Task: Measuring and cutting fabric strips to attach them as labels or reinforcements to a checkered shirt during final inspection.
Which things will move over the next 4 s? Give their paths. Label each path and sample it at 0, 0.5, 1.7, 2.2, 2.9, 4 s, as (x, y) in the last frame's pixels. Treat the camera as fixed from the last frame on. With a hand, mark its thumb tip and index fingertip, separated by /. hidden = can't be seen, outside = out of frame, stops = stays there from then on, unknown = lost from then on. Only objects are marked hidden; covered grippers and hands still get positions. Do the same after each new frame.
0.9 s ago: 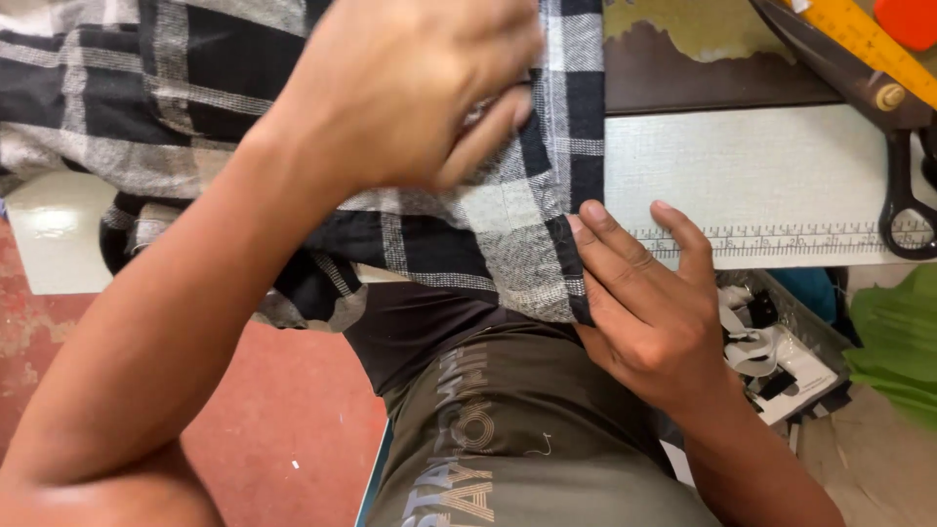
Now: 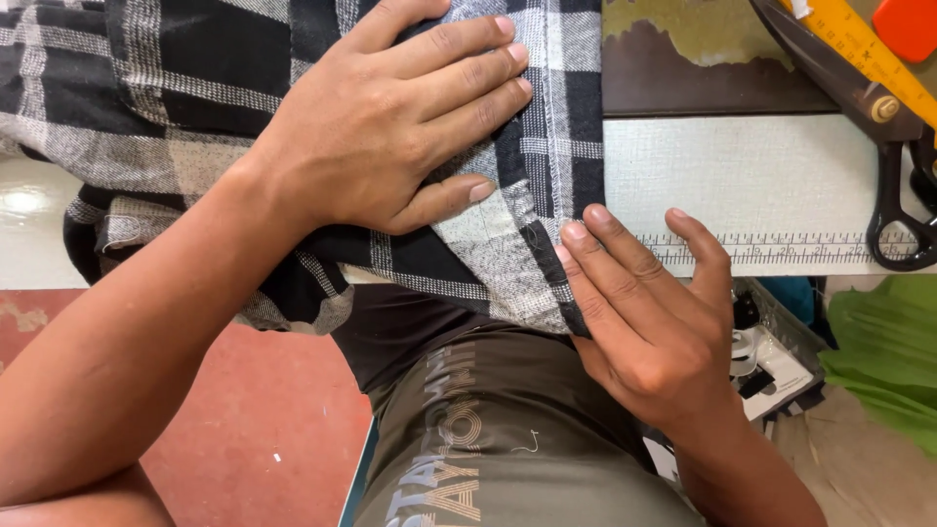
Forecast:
black and white checkered shirt: (307, 139) (305, 142) (305, 185) (312, 195) (306, 191) (285, 175)
left hand: (499, 185)/(525, 87) (491, 188)/(538, 81) (523, 260)/(474, 256) (514, 231)/(524, 186) (528, 229)/(512, 116) (520, 164)/(540, 34)
right hand: (589, 307)/(559, 256) (575, 297)/(552, 251) (545, 294)/(536, 261) (568, 293)/(526, 262) (590, 303)/(540, 260) (590, 240)/(530, 215)

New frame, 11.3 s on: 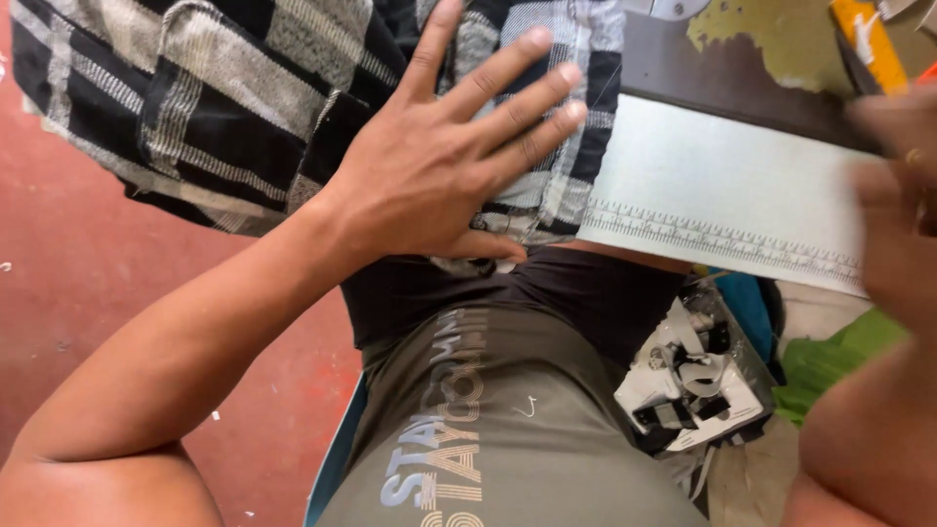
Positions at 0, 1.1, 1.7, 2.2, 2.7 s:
black and white checkered shirt: (315, 117) (333, 53) (520, 184) stops
white fabric strip: (698, 372) (698, 372) (698, 372) (713, 354) (710, 416)
left hand: (523, 260)/(587, 106) (513, 229)/(532, 167) unknown
right hand: (861, 167)/(862, 115) (656, 67)/(707, 107) (727, 371)/(723, 361) (659, 361)/(665, 361) (671, 408)/(675, 399)

